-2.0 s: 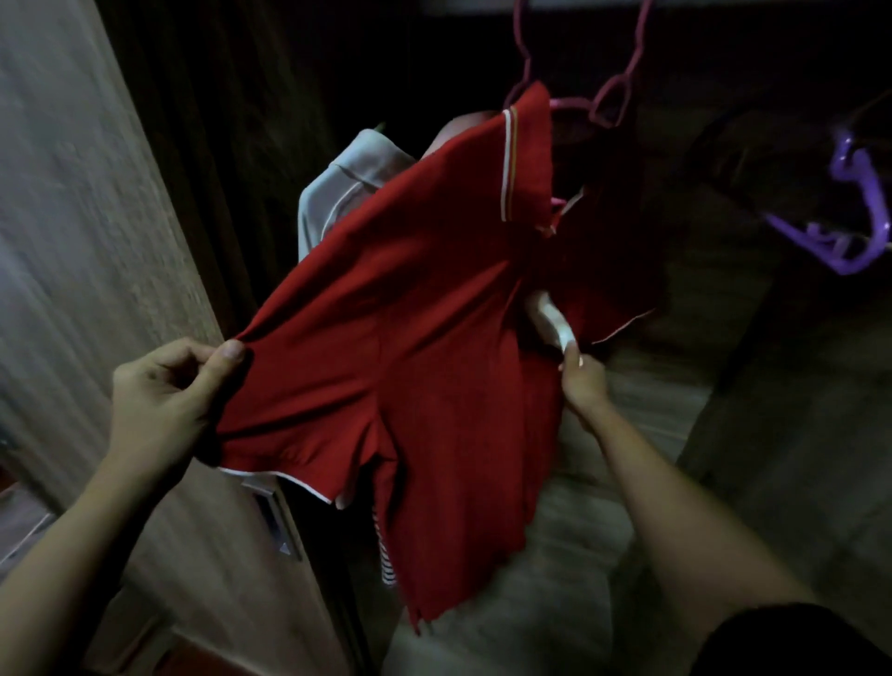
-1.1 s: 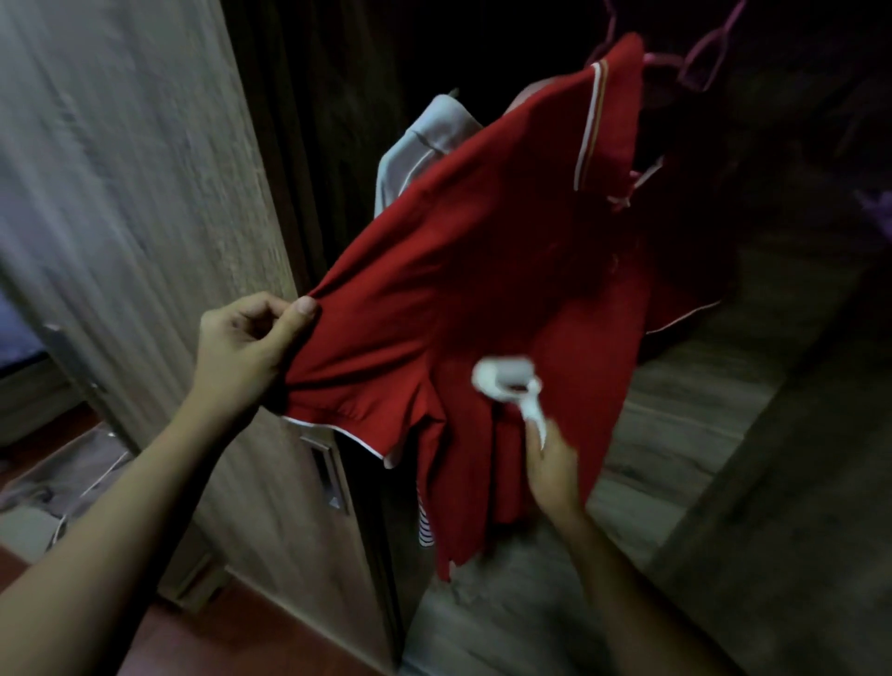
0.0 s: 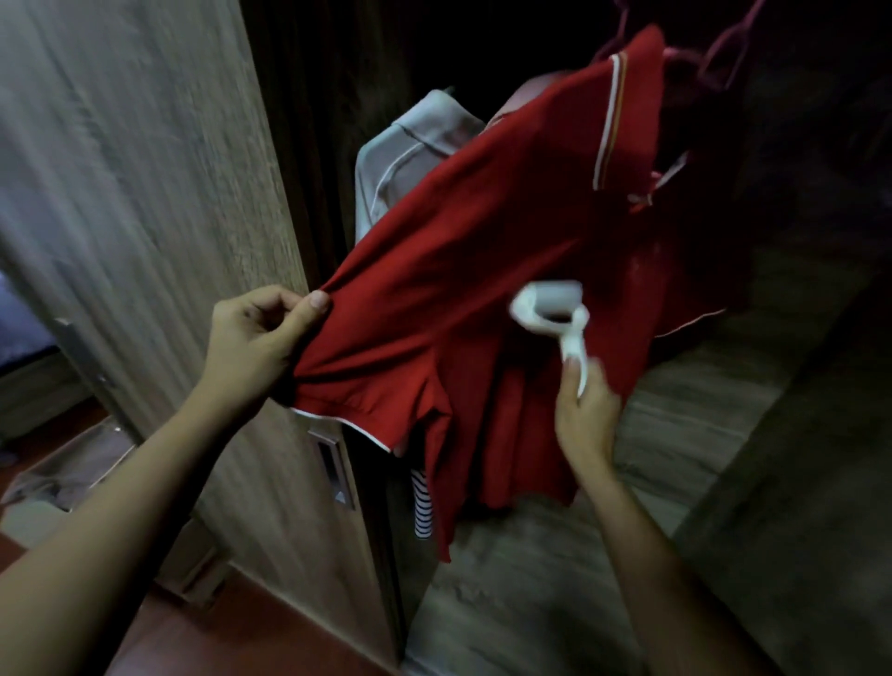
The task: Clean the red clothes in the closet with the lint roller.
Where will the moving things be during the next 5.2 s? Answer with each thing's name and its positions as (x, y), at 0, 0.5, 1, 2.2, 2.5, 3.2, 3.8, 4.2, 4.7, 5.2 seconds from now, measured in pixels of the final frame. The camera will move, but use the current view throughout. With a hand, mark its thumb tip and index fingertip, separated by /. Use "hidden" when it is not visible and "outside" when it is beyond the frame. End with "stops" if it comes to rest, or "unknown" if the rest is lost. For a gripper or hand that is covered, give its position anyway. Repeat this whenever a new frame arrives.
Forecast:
white lint roller: (557, 319) (451, 338) (418, 366) (540, 321) (486, 436) (583, 231) (597, 307) (491, 362) (445, 337) (494, 373)
red polo shirt with white trim: (509, 279) (519, 294) (524, 302) (530, 261) (538, 271) (514, 291) (506, 293) (515, 290) (520, 291) (555, 291)
left hand: (320, 289)/(323, 319) (324, 293)/(322, 324) (323, 293)/(319, 321) (322, 291)/(322, 320) (323, 293)/(319, 322) (322, 289)/(324, 319) (321, 292)/(321, 324) (322, 290)/(322, 323) (323, 291)/(318, 319) (366, 346)/(360, 360)
right hand: (579, 348)/(574, 368) (475, 384)/(471, 406) (438, 419)/(433, 432) (537, 380)/(542, 390) (492, 453)/(508, 471) (587, 304)/(583, 321) (596, 359)/(588, 375) (517, 397)/(507, 414) (462, 393)/(453, 409) (518, 439)/(510, 462)

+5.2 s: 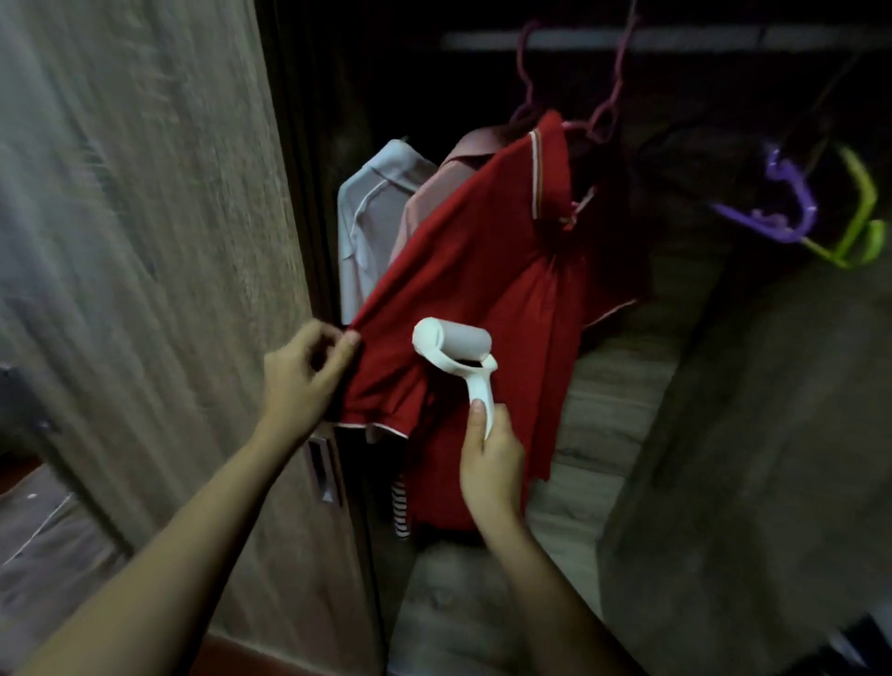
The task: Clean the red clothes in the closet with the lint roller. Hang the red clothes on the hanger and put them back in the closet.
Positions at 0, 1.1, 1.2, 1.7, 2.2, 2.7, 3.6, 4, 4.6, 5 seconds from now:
red polo shirt with white trim: (495, 300) hidden hidden hidden hidden (630, 172) stops

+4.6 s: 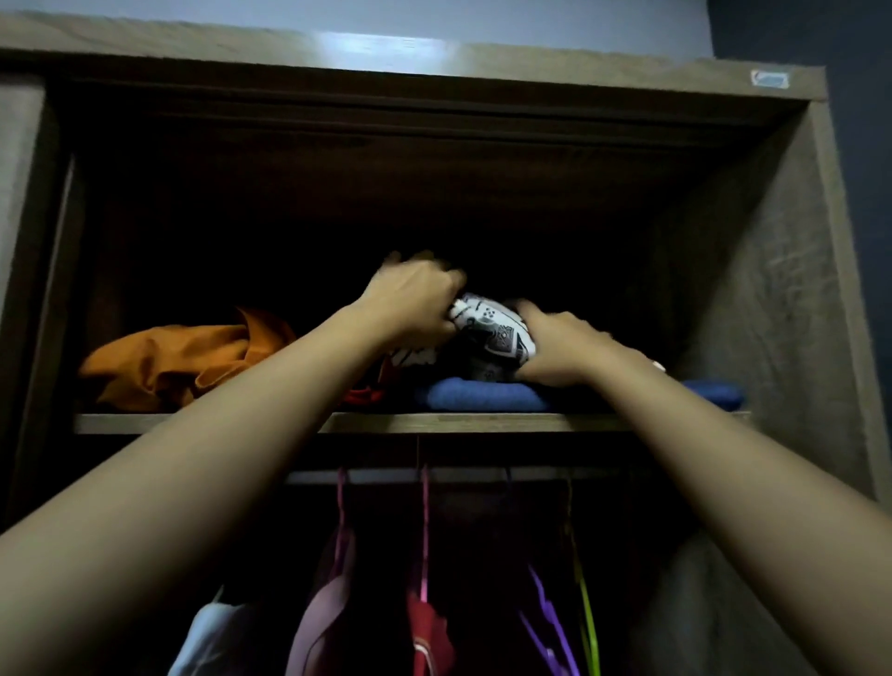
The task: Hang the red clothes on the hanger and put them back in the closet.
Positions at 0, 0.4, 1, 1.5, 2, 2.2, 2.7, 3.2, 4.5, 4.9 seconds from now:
red polo shirt with yellow trim: (365, 390) (365, 390) (365, 390) (365, 390) (365, 390) (365, 390) (388, 318) (436, 313) hidden hidden
black and white patterned garment: (488, 334) (497, 348) (573, 350) (575, 355) (548, 358) (599, 354) stops
left hand: (455, 325)/(455, 297) (444, 329)/(450, 319) (510, 362)/(539, 331) (482, 364)/(546, 343) (411, 357)/(446, 285) (383, 404)/(393, 303) (376, 280)/(390, 238) (455, 343)/(403, 283) outside outside
right hand: (507, 372)/(502, 308) (538, 356)/(522, 333) (632, 357)/(598, 323) (665, 335)/(622, 321) (564, 427)/(531, 301) (493, 466)/(470, 332) (515, 435)/(466, 342) (516, 436)/(469, 355) outside outside

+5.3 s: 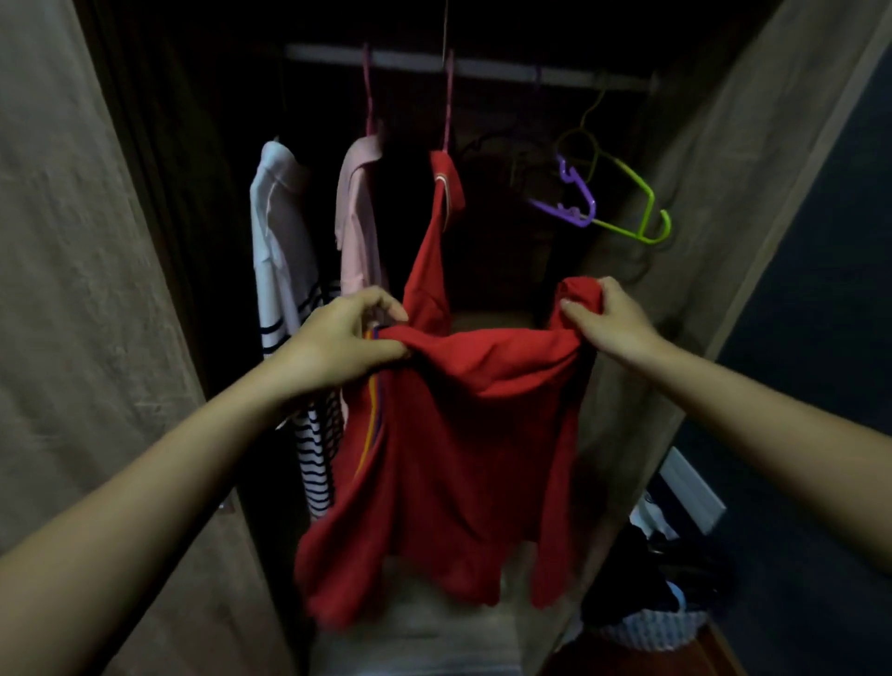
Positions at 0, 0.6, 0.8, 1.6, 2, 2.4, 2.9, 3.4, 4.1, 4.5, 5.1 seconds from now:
red polo shirt with yellow trim: (453, 446) (463, 502) (490, 455) (526, 409) (568, 407) (580, 391) (634, 400) (637, 399) (616, 431) (567, 480) outside
purple plastic hanger: (562, 192) (562, 192) (562, 192) (562, 192) (562, 192) (562, 192) (572, 198) (600, 182) (525, 261) (412, 334) (403, 371)
left hand: (410, 348)/(408, 329) (497, 289)/(512, 267) (477, 303)/(495, 272) (442, 275)/(467, 266) (461, 297)/(491, 275) (474, 283)/(501, 284) (592, 165)/(552, 175) (626, 135)/(601, 140) (512, 303)/(514, 303) (328, 369)/(337, 351) (334, 388)/(334, 341)
right hand: (555, 299)/(572, 287) (490, 377)/(492, 365) (525, 337)/(514, 338) (659, 315)/(627, 306) (693, 292)/(648, 287) (687, 284)/(641, 290) (659, 289)/(650, 280) (661, 285)/(659, 276) (646, 301)/(618, 288) (619, 326)/(611, 280) (453, 317)/(507, 337)

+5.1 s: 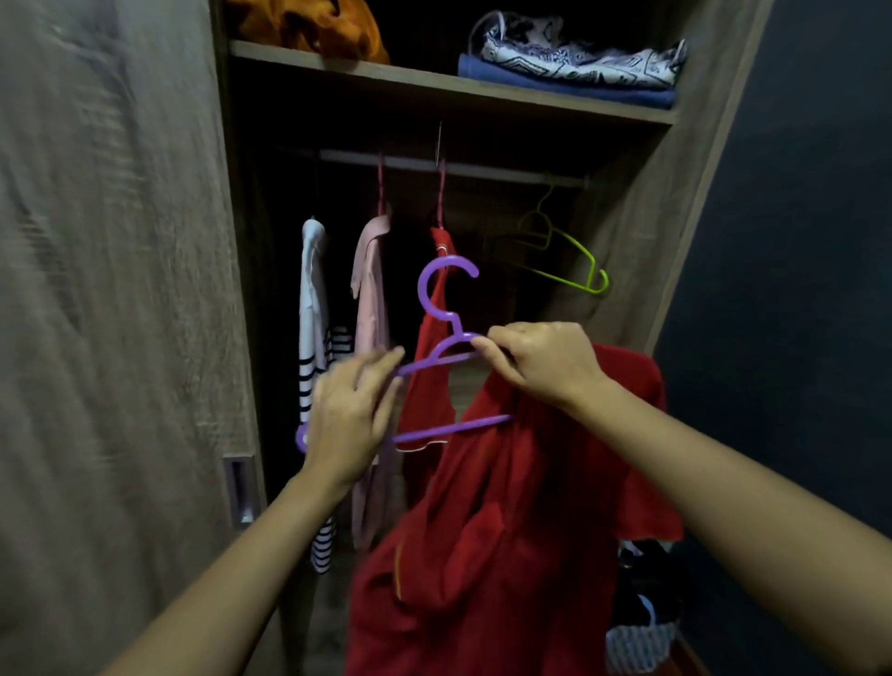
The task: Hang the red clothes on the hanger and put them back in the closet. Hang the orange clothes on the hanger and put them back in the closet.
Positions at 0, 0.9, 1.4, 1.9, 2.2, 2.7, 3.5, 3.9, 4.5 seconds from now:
red polo shirt with white trim: (425, 390) (425, 390) (425, 390) (425, 390) (425, 390) (425, 390) (436, 355) (427, 342) (445, 251)
red polo shirt with yellow trim: (509, 530) (464, 533) (438, 522) (418, 516) (441, 510) (495, 461) (531, 289) (508, 295) (501, 266)
purple plastic hanger: (439, 376) (470, 407) (479, 366) (455, 342) (469, 346) (542, 312) (511, 206) (497, 195) hidden
left hand: (397, 386)/(395, 357) (359, 436)/(388, 396) (376, 376)/(376, 368) (332, 319)/(349, 316) (362, 361)/(356, 361) (496, 360)/(472, 351) (458, 250)/(441, 244) (449, 248)/(435, 234) (421, 12)/outside
right hand: (475, 338)/(506, 352) (504, 391)/(536, 404) (528, 340)/(532, 341) (558, 359)/(555, 378) (591, 328)/(570, 339) (519, 332)/(513, 333) (501, 244)/(497, 219) (487, 231)/(479, 222) (464, 127)/(475, 83)

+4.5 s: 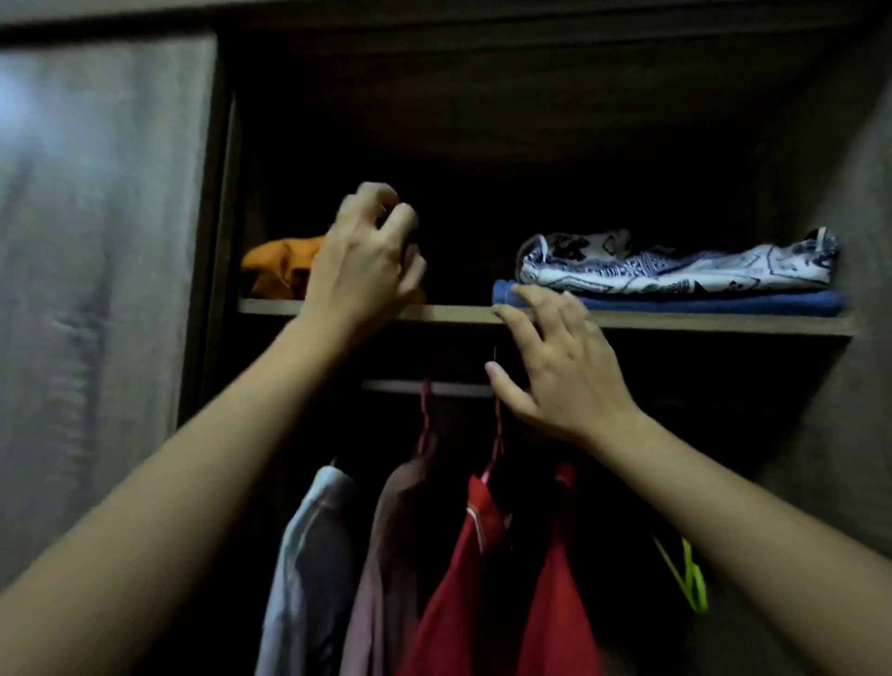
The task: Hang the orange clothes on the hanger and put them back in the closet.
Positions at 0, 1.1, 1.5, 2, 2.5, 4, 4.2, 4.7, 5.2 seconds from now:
orange shirt: (286, 268) (410, 258) outside outside outside hidden hidden hidden hidden
left hand: (424, 249)/(408, 220) (412, 290)/(405, 244) (380, 597)/(352, 547) outside (169, 641)/(190, 643) outside outside outside outside
right hand: (493, 363)/(508, 310) (430, 286)/(463, 188) (426, 488)/(428, 502) outside outside outside outside outside outside

